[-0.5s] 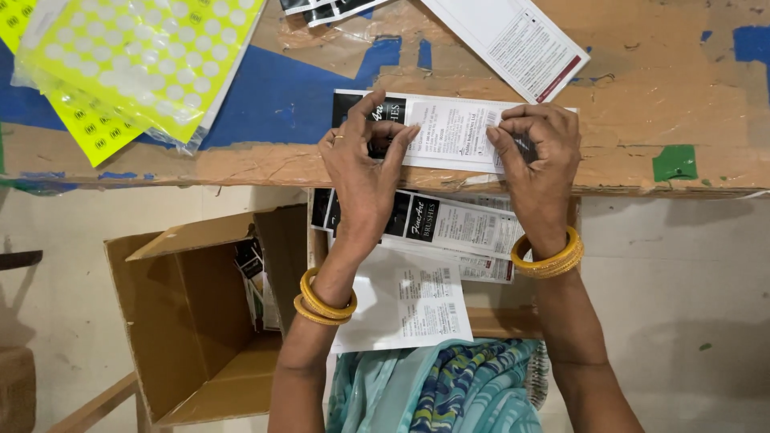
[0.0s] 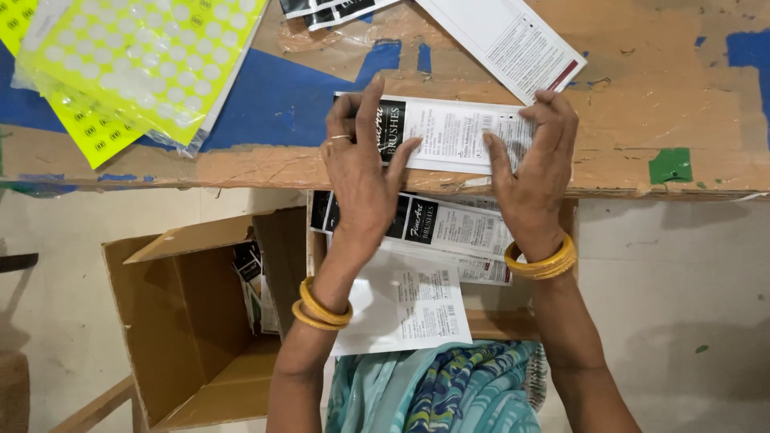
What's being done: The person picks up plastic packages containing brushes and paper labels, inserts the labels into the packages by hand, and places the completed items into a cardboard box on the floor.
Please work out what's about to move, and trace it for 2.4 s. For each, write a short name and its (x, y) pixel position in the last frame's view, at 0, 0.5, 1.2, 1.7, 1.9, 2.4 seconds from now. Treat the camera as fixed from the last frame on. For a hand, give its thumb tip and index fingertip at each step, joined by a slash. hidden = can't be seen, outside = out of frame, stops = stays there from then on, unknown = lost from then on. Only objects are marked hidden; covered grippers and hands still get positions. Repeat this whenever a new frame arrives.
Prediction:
Fine Art Brushes plastic package: (450, 133) (464, 131) (507, 221) stops
white sheet of printed labels: (402, 303) (402, 303) (371, 294) (377, 295) (373, 296) (398, 296)
left hand: (419, 138)/(373, 85) (349, 174)/(340, 144) (381, 345)/(387, 361) (401, 343)/(407, 330) (401, 342)/(408, 341) (438, 329)/(447, 320)
right hand: (484, 138)/(510, 120) (480, 184)/(484, 124) (409, 346)/(405, 318) (414, 339)/(414, 325) (416, 342)/(410, 330) (456, 325)/(453, 316)

